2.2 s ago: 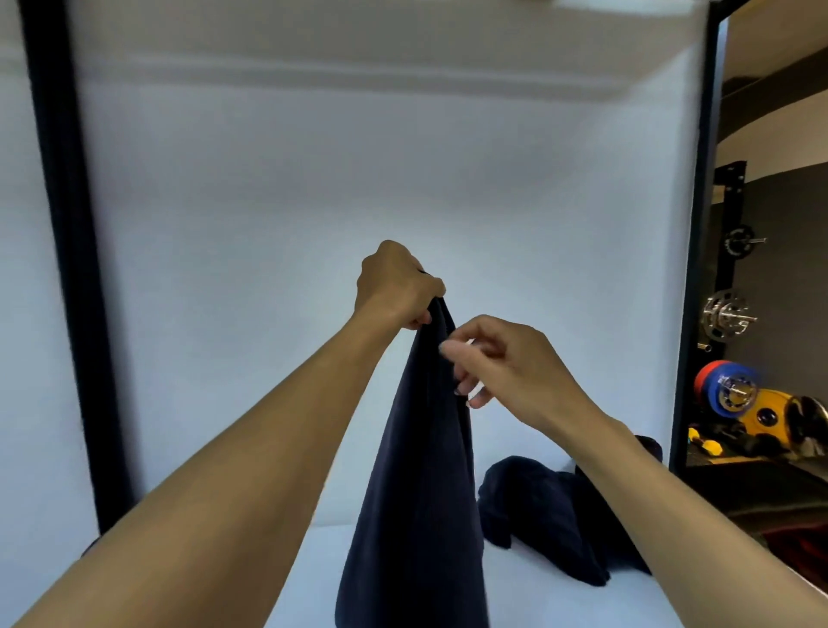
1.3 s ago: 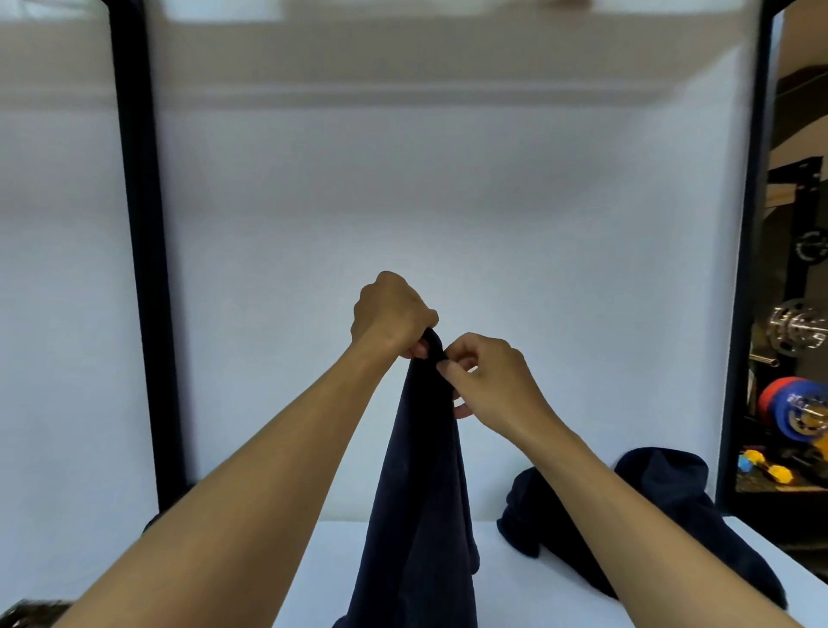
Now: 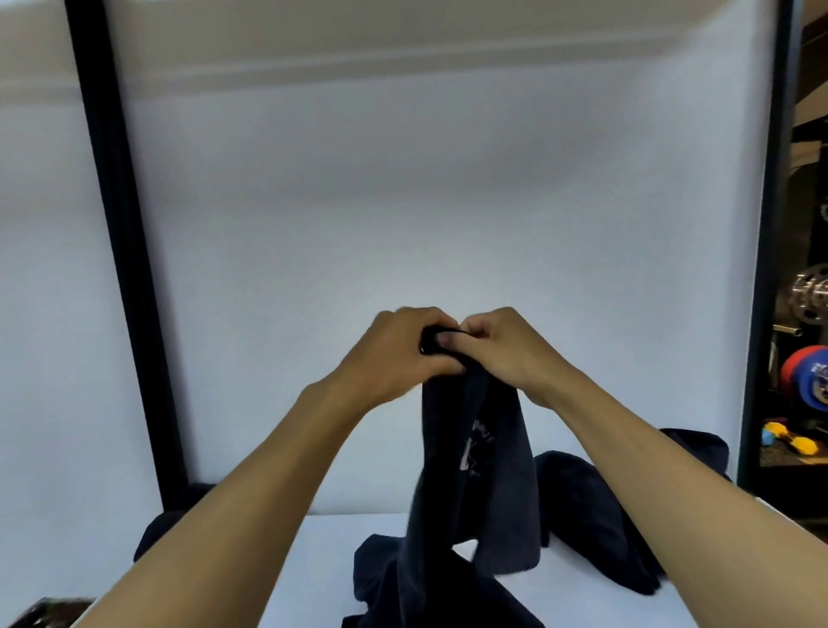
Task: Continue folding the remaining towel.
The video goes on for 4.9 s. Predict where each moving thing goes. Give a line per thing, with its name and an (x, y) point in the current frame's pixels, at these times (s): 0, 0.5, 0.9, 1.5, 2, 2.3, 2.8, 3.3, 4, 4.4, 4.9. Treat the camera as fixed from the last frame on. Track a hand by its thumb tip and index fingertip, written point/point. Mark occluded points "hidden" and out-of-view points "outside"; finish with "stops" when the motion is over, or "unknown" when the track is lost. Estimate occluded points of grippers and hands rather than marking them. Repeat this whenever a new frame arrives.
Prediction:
navy towel with white logo: (453, 518) (426, 520) (397, 378) (372, 291) (390, 549) outside outside outside (383, 585) (339, 446) (338, 466)
left hand: (456, 358)/(457, 335) (345, 341)/(345, 343) (284, 201)/(287, 203) outside (233, 325)/(237, 334) (314, 531)/(317, 545) (323, 544)/(322, 553) (347, 554)/(337, 566) (291, 474)/(302, 484) (238, 376)/(252, 372) (226, 367)/(232, 363)
right hand: (440, 339)/(456, 358) (533, 430)/(542, 437) (513, 198)/(510, 191) outside (525, 296)/(520, 299) (496, 514)/(495, 519) (502, 535)/(503, 534) (495, 546)/(503, 549) (487, 451)/(492, 448) (496, 365)/(494, 346) (491, 347)/(492, 322)

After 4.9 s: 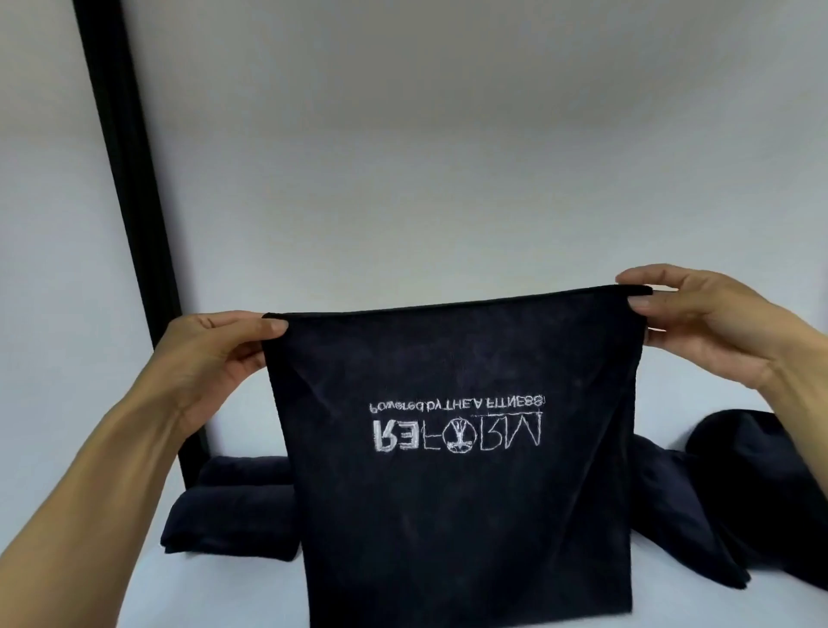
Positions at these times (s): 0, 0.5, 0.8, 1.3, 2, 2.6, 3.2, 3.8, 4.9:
navy towel with white logo: (463, 464) (443, 435) (445, 430) (458, 463) (474, 608) (471, 577) (467, 572) (473, 574) outside
left hand: (282, 329)/(285, 324) (290, 320)/(288, 300) (293, 374)/(296, 366) (313, 312)/(320, 315) (344, 531)/(354, 534) (361, 503)/(354, 502) (413, 514)/(402, 488) (466, 604)/(448, 577) outside
right hand: (643, 314)/(620, 283) (596, 308)/(584, 305) (602, 353)/(599, 343) (604, 304)/(594, 301) (585, 537)/(579, 546) (583, 532)/(592, 538) (503, 511)/(503, 488) (517, 521)/(502, 509) outside

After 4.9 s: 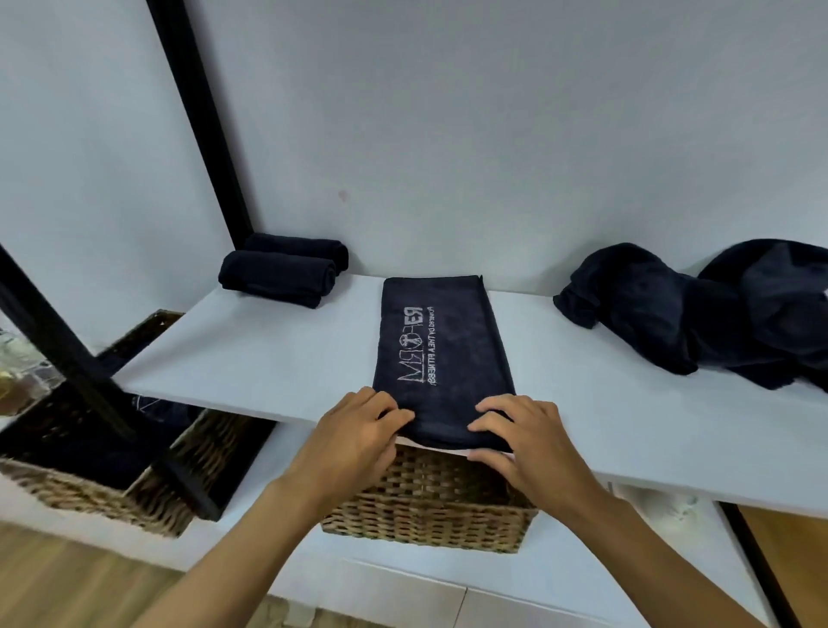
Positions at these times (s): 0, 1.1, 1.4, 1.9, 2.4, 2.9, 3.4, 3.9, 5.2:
navy towel with white logo: (440, 360) (437, 353) (437, 357) (435, 367) (435, 367) (433, 361) (439, 358) (440, 348) (450, 325)
left hand: (393, 455)/(410, 418) (387, 392)/(402, 391) (391, 421)/(390, 396) (400, 387)/(405, 386) (391, 393)/(410, 392) (412, 408)/(405, 387) (397, 379)/(398, 366) (409, 344)/(403, 347) (441, 331)/(432, 319)
right hand: (470, 446)/(469, 431) (499, 404)/(475, 406) (476, 420)/(471, 398) (497, 395)/(487, 385) (481, 381)/(479, 388) (476, 411)/(479, 386) (463, 368)/(462, 377) (453, 380)/(449, 356) (450, 321)/(451, 319)

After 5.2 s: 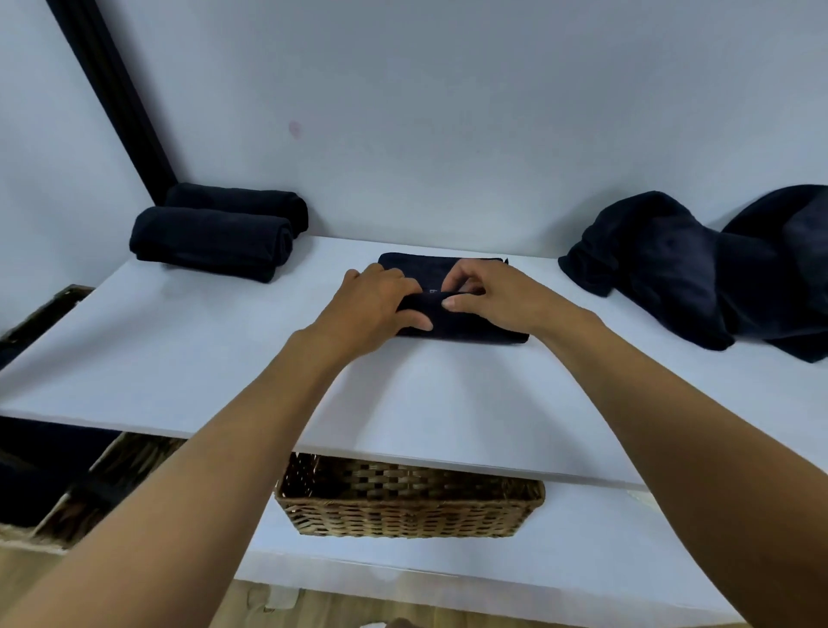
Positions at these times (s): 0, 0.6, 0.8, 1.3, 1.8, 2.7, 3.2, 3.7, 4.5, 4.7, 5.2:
navy towel with white logo: (446, 303) (435, 227) (431, 215) (422, 209) (359, 252) (275, 184) (71, 213) (124, 211) (110, 150) stops
left hand: (434, 311)/(420, 294) (436, 298)/(414, 274) (440, 288)/(417, 274) (425, 299)/(422, 253) (414, 289)/(410, 284) (356, 288)/(368, 255) (139, 284)/(155, 258) (134, 283)/(152, 244) (564, 299)/(571, 282) (693, 334)/(693, 328) outside/(826, 281)
right hand: (446, 297)/(445, 294) (439, 281)/(443, 280) (440, 265)/(447, 263) (441, 273)/(448, 255) (427, 279)/(426, 271) (404, 298)/(398, 255) (190, 294)/(203, 253) (233, 297)/(227, 260) (569, 350)/(575, 300) (709, 376)/(725, 330) outside

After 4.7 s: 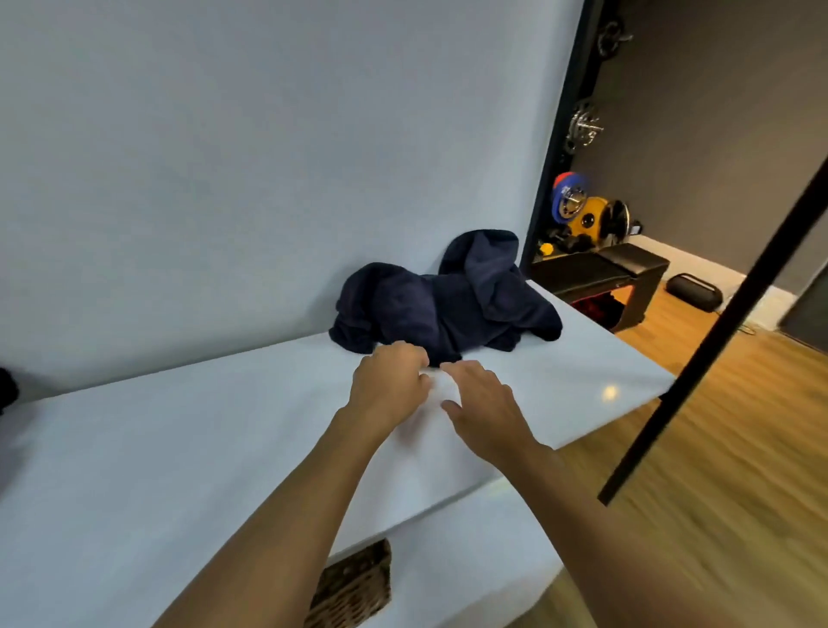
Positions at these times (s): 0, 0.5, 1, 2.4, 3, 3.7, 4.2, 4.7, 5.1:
navy towel: (498, 291) (472, 299) (458, 203) (265, 285) (276, 303) (275, 333) (230, 353) (172, 255) outside
left hand: (421, 370)/(423, 362) (496, 303)/(493, 296) (536, 73)/(536, 52) outside (242, 126)/(226, 106) (168, 75)/(171, 86) outside outside unknown
right hand: (443, 396)/(442, 356) (504, 305)/(506, 295) (552, 72)/(557, 74) (201, 96)/(193, 91) (211, 67)/(211, 67) (197, 139)/(202, 146) (273, 241)/(285, 243) outside outside

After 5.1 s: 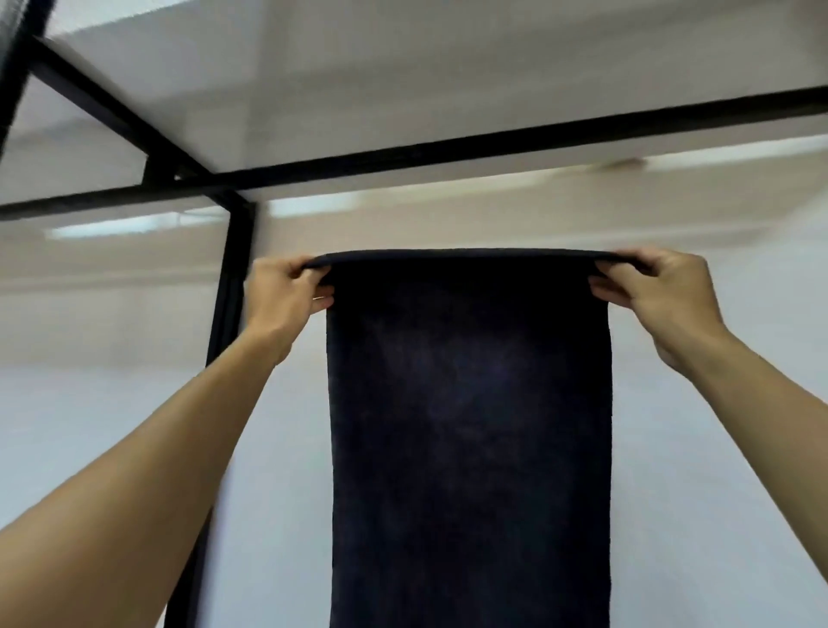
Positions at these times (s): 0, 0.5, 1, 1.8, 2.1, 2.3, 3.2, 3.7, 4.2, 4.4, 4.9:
navy towel: (470, 453) outside outside outside outside outside outside outside outside outside outside
left hand: (319, 270)/(333, 267) (271, 425)/(278, 442) outside outside outside outside outside (280, 587)/(261, 583) (280, 592)/(266, 585) (304, 578)/(305, 555) outside
right hand: (605, 267)/(597, 256) (639, 422)/(630, 436) outside outside outside outside outside (612, 585)/(611, 589) (613, 588)/(603, 575) (605, 592)/(597, 591) outside

